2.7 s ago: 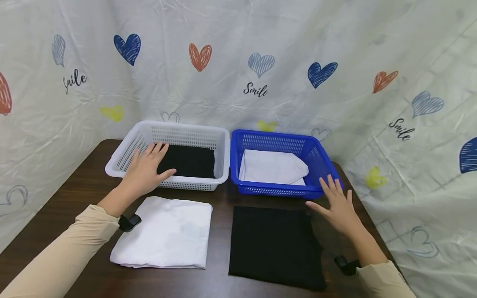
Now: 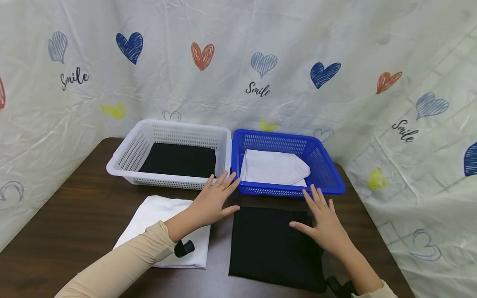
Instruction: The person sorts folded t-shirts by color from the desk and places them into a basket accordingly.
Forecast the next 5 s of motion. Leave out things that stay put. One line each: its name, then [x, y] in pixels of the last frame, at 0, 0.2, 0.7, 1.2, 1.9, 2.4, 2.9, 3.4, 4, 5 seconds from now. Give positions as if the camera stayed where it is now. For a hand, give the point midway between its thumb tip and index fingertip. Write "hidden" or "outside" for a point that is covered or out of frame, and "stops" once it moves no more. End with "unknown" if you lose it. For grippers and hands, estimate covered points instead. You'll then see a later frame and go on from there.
left hand: [246, 193] [247, 197] [253, 208] [252, 217] [249, 223] [245, 224] [246, 225] [246, 224] [252, 228] [252, 218]
right hand: [304, 206] [303, 210] [302, 219] [303, 225] [306, 233] [312, 233] [318, 228] [316, 227] [309, 232] [316, 228]

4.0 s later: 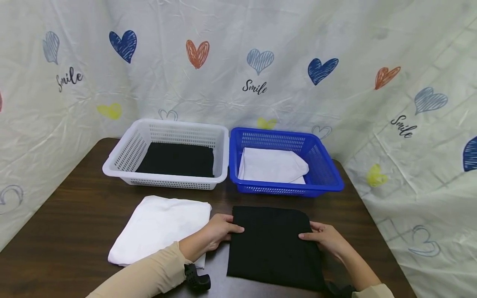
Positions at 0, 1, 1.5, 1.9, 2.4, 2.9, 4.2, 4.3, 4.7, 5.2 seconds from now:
folded black t-shirt: [274, 245] [275, 238] [271, 231] [262, 215] [246, 195] [231, 176] [200, 144] [199, 141] [192, 134] [179, 131]
left hand: [250, 227] [250, 217] [245, 210] [232, 195] [215, 176] [200, 157] [176, 127] [175, 125] [168, 118] [154, 113]
right hand: [308, 230] [315, 226] [314, 216] [302, 201] [285, 181] [272, 160] [244, 130] [240, 129] [232, 121] [221, 119]

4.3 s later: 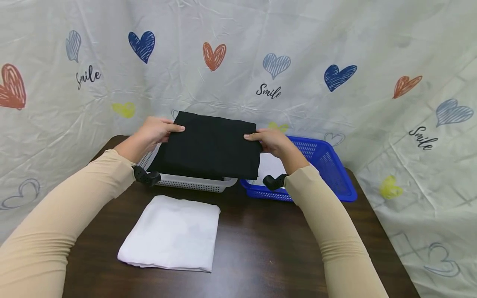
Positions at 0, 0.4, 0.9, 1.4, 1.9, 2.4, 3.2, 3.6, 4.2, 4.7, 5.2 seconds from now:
folded black t-shirt: [212, 144] [206, 136] [193, 133] [185, 133] [185, 143] [186, 150] [188, 155] [188, 155] [188, 157] stops
left hand: [189, 127] [183, 120] [169, 113] [162, 117] [164, 125] [166, 133] [167, 141] [167, 142] [167, 145] [166, 146] [162, 143]
right hand: [254, 133] [246, 124] [234, 122] [224, 124] [223, 133] [222, 139] [222, 149] [222, 149] [223, 149] [225, 150] [227, 150]

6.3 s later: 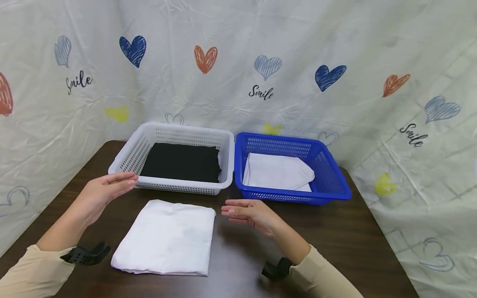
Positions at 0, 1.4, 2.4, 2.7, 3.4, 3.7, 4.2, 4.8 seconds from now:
left hand: [140, 179] [131, 228] [140, 230] [140, 231] stops
right hand: [233, 206] [221, 236] [208, 234] [207, 233] [206, 227] [205, 226] stops

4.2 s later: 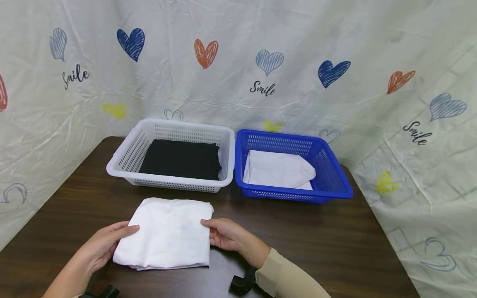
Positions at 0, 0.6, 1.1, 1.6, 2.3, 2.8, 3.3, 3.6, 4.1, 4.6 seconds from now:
folded white t-shirt: [168, 233] [168, 234] [168, 231] [174, 227] [186, 217] [194, 205] [205, 194] [215, 182] [228, 168] [238, 161]
left hand: [143, 228] [143, 229] [142, 227] [147, 223] [157, 210] [165, 195] [177, 182] [186, 170] [200, 158] [212, 149]
right hand: [205, 224] [203, 222] [205, 219] [215, 216] [228, 205] [239, 194] [251, 186] [261, 173] [272, 160] [280, 153]

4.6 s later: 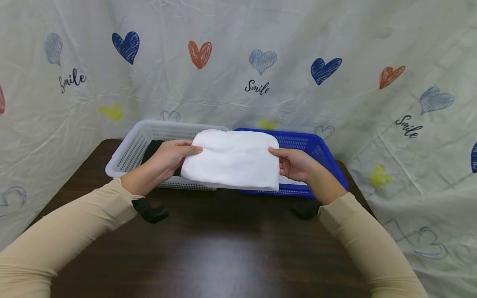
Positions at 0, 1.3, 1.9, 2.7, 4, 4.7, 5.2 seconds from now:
folded white t-shirt: [234, 159] [261, 140] [272, 140] [279, 138] [278, 150] [278, 158] [279, 164]
left hand: [208, 148] [237, 129] [249, 129] [257, 128] [258, 142] [261, 149] [265, 156]
right hand: [274, 150] [298, 135] [306, 134] [310, 131] [308, 141] [307, 151] [306, 154]

